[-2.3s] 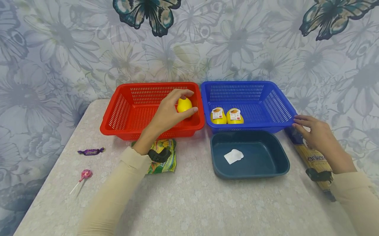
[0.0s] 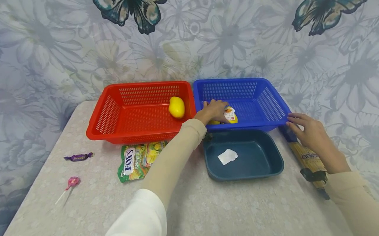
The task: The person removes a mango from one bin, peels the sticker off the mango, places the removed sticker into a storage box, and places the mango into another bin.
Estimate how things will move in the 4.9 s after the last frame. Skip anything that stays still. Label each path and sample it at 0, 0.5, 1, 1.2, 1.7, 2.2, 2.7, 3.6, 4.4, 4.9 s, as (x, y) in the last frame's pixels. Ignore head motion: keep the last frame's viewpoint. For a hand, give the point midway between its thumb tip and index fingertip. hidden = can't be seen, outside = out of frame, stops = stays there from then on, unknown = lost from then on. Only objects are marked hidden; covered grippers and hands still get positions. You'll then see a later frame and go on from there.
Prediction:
yellow mango: (230, 117) (231, 116) (231, 116) (231, 114) (232, 112) (236, 112) (235, 108) (220, 103) (197, 120) (184, 135)
white printed fruit sticker: (229, 113) (230, 112) (230, 112) (233, 107) (233, 106) (235, 107) (234, 104) (217, 98) (192, 116) (179, 132)
left hand: (224, 113) (224, 114) (224, 114) (225, 113) (224, 110) (229, 112) (229, 108) (215, 103) (192, 121) (180, 136)

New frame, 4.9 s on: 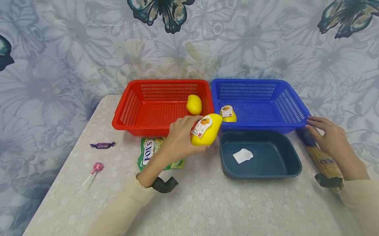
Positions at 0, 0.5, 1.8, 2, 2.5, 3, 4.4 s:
yellow mango: (206, 130) (199, 145) (193, 155) stops
white printed fruit sticker: (201, 127) (195, 141) (192, 149) (194, 151) stops
left hand: (201, 131) (193, 146) (189, 155) stops
right hand: (303, 123) (303, 123) (290, 120) (263, 125) (207, 148) (198, 148) (193, 145)

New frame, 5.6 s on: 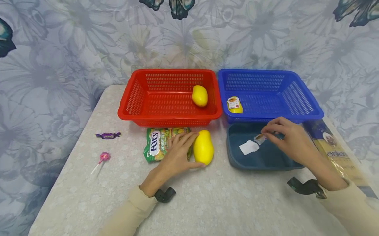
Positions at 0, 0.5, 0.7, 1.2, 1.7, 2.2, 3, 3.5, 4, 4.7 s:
yellow mango: (204, 148) (204, 148) (204, 148) (204, 148) (203, 148) (203, 149) (204, 152) (204, 150) (193, 140) (178, 95)
white printed fruit sticker: (261, 138) (272, 141) (260, 152) stops
left hand: (197, 149) (198, 149) (197, 149) (197, 149) (198, 149) (198, 150) (199, 152) (198, 150) (187, 140) (172, 96)
right hand: (259, 135) (272, 142) (268, 143) (267, 136) (246, 126) (226, 119) (214, 118) (213, 121) stops

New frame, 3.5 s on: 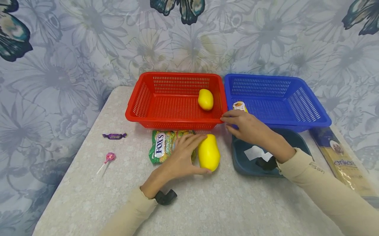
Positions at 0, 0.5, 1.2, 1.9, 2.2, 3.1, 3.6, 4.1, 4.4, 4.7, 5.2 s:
yellow mango: (209, 153) (200, 143) (186, 98) (190, 84) (190, 88) (190, 99) stops
left hand: (204, 153) (193, 143) (180, 98) (186, 82) (186, 86) (186, 98) (185, 95) (177, 84) (166, 90) (157, 99) (146, 108)

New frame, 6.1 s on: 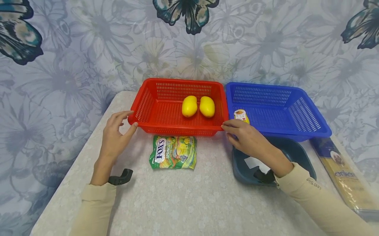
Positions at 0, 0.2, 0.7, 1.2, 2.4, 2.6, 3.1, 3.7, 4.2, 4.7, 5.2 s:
left hand: (130, 118) (130, 120) (131, 122) (131, 123) (132, 123) (132, 123) (131, 123) (132, 123) (132, 122) (133, 119) (175, 116)
right hand: (220, 133) (219, 132) (221, 130) (237, 131) (277, 131) (284, 130) (298, 131) (313, 130) (321, 132) stops

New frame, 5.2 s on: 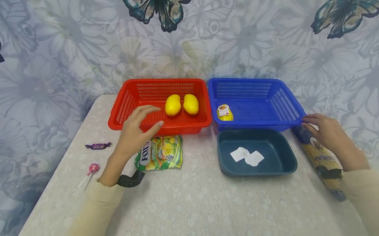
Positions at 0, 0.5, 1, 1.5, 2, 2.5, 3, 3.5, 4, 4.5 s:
yellow mango: (225, 114) (225, 114) (225, 114) (227, 115) (228, 114) (231, 112) (233, 104) (228, 101) (223, 110) (209, 121)
left hand: (157, 117) (207, 102) (223, 104) (226, 114) (225, 112) (227, 111) (231, 103) (227, 99) (221, 108) (208, 119)

